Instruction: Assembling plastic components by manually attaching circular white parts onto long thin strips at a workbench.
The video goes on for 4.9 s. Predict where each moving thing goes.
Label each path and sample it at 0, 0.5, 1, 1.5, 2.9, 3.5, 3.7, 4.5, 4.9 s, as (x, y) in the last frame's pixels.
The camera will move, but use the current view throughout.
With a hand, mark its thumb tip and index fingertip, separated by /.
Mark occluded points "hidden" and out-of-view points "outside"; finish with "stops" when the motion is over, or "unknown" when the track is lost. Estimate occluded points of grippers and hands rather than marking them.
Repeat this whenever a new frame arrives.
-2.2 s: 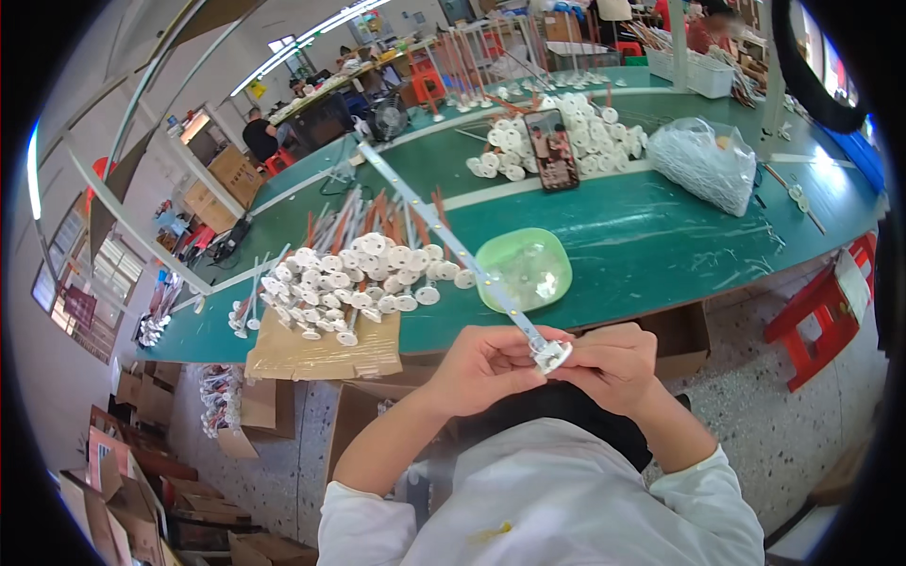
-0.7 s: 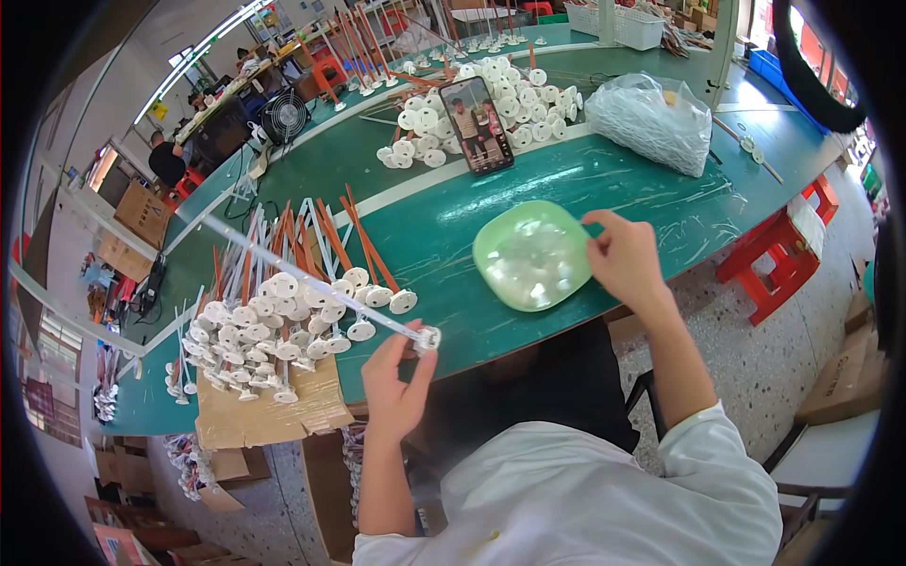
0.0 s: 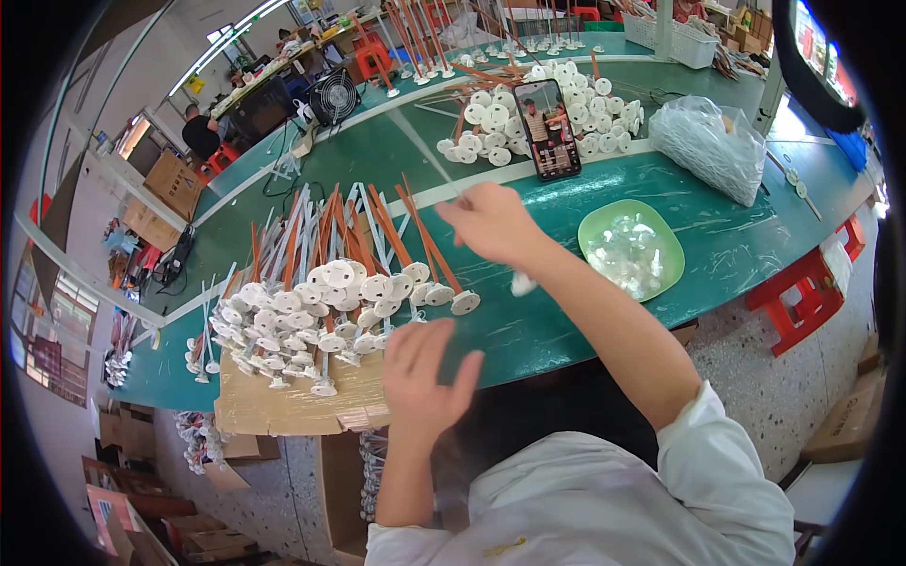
LED strip with white disc: (460, 198) (403, 213) hidden hidden hidden hidden hidden hidden hidden
large bunch of strips with white discs: (403, 255) (419, 245) (421, 243) (399, 231) (427, 182) (465, 173) (456, 169) (434, 218) (435, 216)
left hand: (477, 355)/(453, 325) (454, 325)/(425, 287) (448, 322)/(422, 295) (446, 321)/(419, 293) (410, 280)/(376, 257) (395, 267)/(369, 243) (414, 267)/(387, 249) (489, 233)/(464, 206) (483, 253)/(471, 224)
right hand: (439, 209)/(459, 224) (429, 244)/(435, 230) (407, 239)/(418, 230) (389, 249)/(400, 237) (411, 209)/(420, 201) (438, 185)/(447, 171) (431, 193)/(436, 176) (494, 274)/(471, 195) (479, 231)/(460, 205)

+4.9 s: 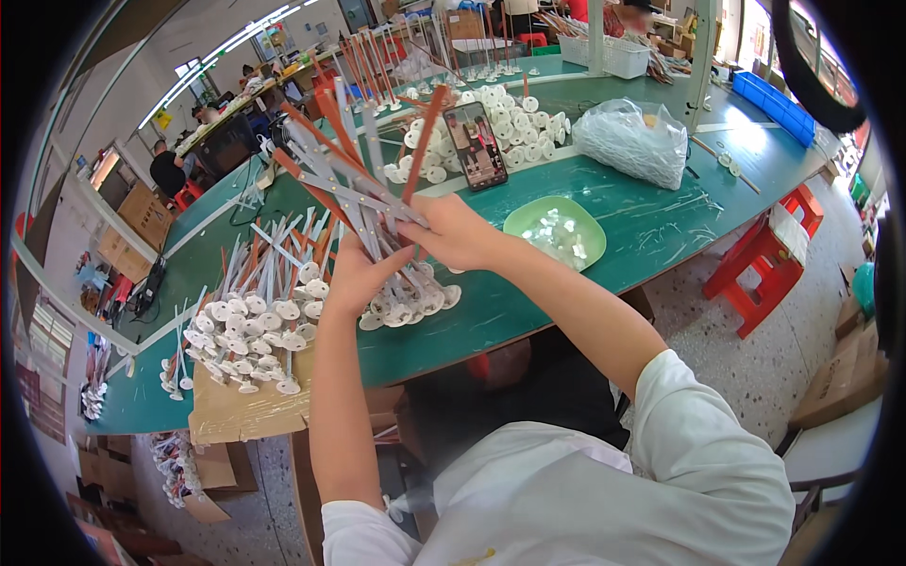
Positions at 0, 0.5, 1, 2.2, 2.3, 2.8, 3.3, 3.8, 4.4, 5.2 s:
large bunch of strips with white discs: (371, 219) (341, 233) (344, 235) (334, 223) (329, 226) (320, 236) (363, 293) (368, 351) (378, 351) (373, 343)
small bunch of strips with white discs: hidden (480, 165) (420, 207) (402, 191) (401, 190) (433, 154) (433, 156) (439, 157) (510, 101) (550, 364)
left hand: (415, 250)/(405, 228) (385, 232)/(378, 222) (393, 245)/(387, 232) (363, 214)/(355, 215) (361, 213)/(353, 214) (342, 220)/(336, 222) (401, 263)/(394, 265) (381, 309)/(383, 305) (387, 310)/(390, 308) (374, 316)/(385, 314)
right hand: (409, 230)/(393, 211) (453, 155)/(447, 164) (399, 249)/(406, 219) (396, 188)/(397, 198) (400, 185)/(399, 192) (427, 136)/(428, 141) (428, 152)/(427, 160) (423, 139)/(426, 149) (474, 25)/(456, 52) (565, 372)/(547, 356)

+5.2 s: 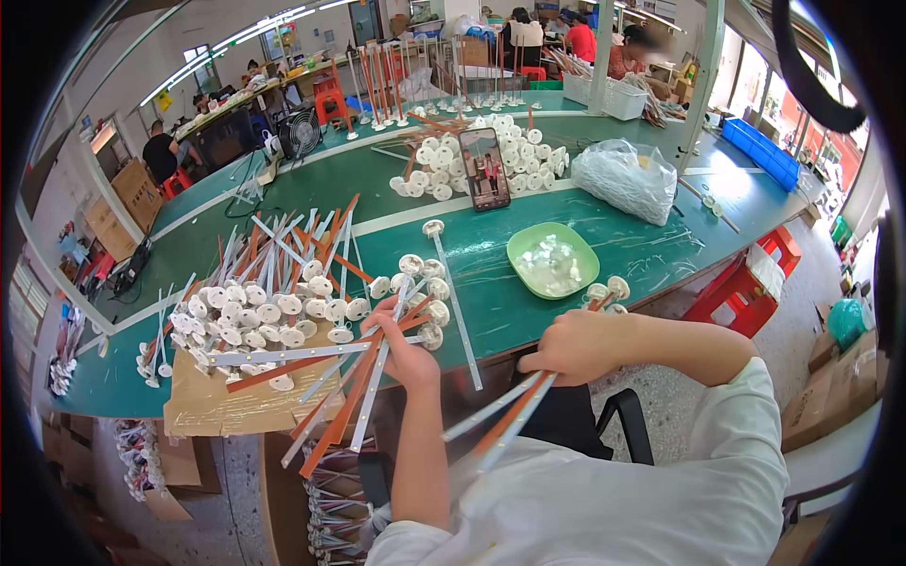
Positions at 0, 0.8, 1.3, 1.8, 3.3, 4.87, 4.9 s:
large bunch of strips with white discs: (377, 344) (316, 314) (191, 381) (204, 445) (271, 431) (365, 179) (366, 179)
small bunch of strips with white discs: (545, 374) (495, 371) (482, 380) (461, 134) (451, 236) (432, 198) (428, 199)
orange-backed LED strip with white disc: (454, 301) (454, 301) (464, 296) (441, 236) hidden hidden hidden
left hand: (382, 317)/(391, 316) (327, 292)/(350, 288) (179, 374)/(191, 363) (190, 439)/(202, 421) (262, 416)/(282, 402) (397, 194)/(398, 193) (398, 192)/(398, 191)
right hand: (559, 381)/(543, 366) (500, 383)/(482, 367) (494, 386)/(483, 378) (434, 139)/(440, 135) (436, 244)/(425, 244) (428, 192)/(432, 200) (426, 197)/(430, 203)

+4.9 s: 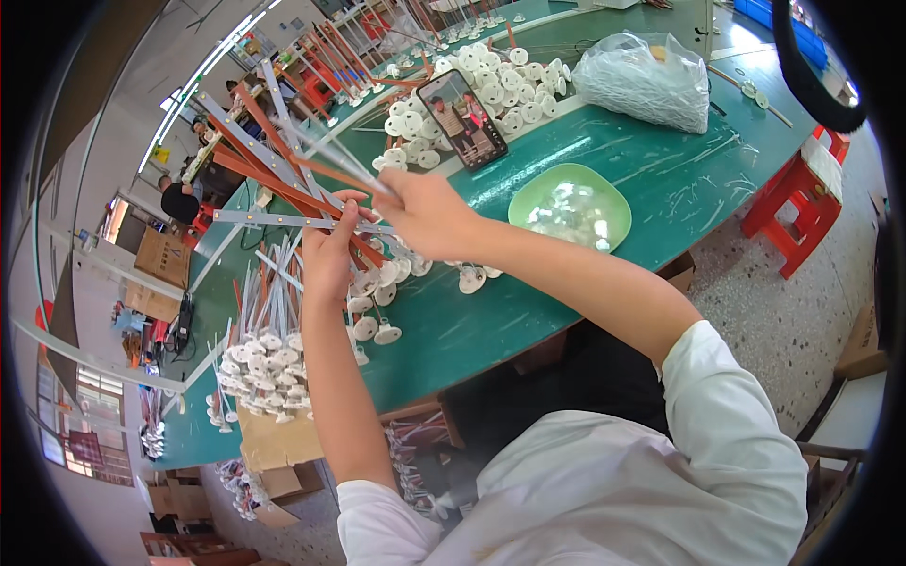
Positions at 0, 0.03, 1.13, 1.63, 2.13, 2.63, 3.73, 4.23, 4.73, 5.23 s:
large bunch of strips with white discs: (314, 201) (316, 200) (316, 227) (322, 218) (330, 226) (336, 228) (328, 232) (325, 231) (262, 220) (320, 266)
small bunch of strips with white discs: (389, 195) (386, 197) (383, 215) (393, 182) (384, 210) (390, 185) (398, 178) (394, 182) (387, 184) (377, 191)
left hand: (353, 201)/(359, 197) (355, 199)/(358, 194) (365, 217)/(357, 210) (381, 222)/(370, 220) (386, 221)/(368, 208) (367, 214)/(369, 207) (381, 222)/(381, 214) (384, 226)/(387, 220) (268, 201)/(291, 205) (345, 252)/(313, 242)
right hand: (380, 192)/(392, 195) (381, 197)/(393, 198) (391, 238)/(393, 207) (393, 216)/(396, 203) (393, 227)/(395, 215) (393, 194)/(406, 196) (371, 207)/(383, 202) (372, 212)/(386, 206) (365, 203)/(379, 213) (368, 212)/(383, 217)

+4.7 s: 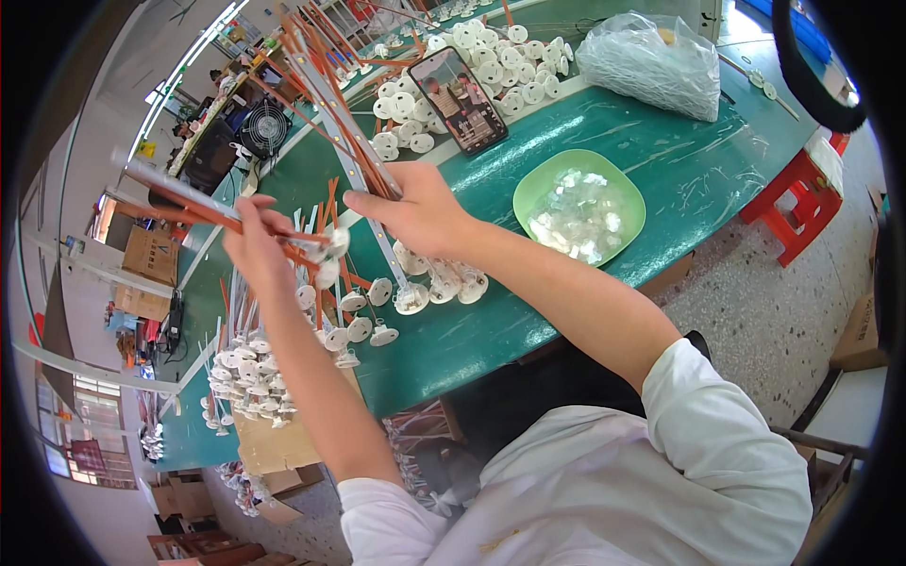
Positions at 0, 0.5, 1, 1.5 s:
large bunch of strips with white discs: (241, 221) (307, 262) hidden hidden
small bunch of strips with white discs: (375, 177) (364, 185) (365, 177) (340, 203)
left hand: (246, 200)/(271, 202) (333, 246)/(299, 237) (356, 185)/(364, 150) (363, 195)/(350, 167)
right hand: (352, 200)/(368, 209) (355, 209)/(372, 212) (360, 204)/(365, 188) (390, 246)/(361, 187)

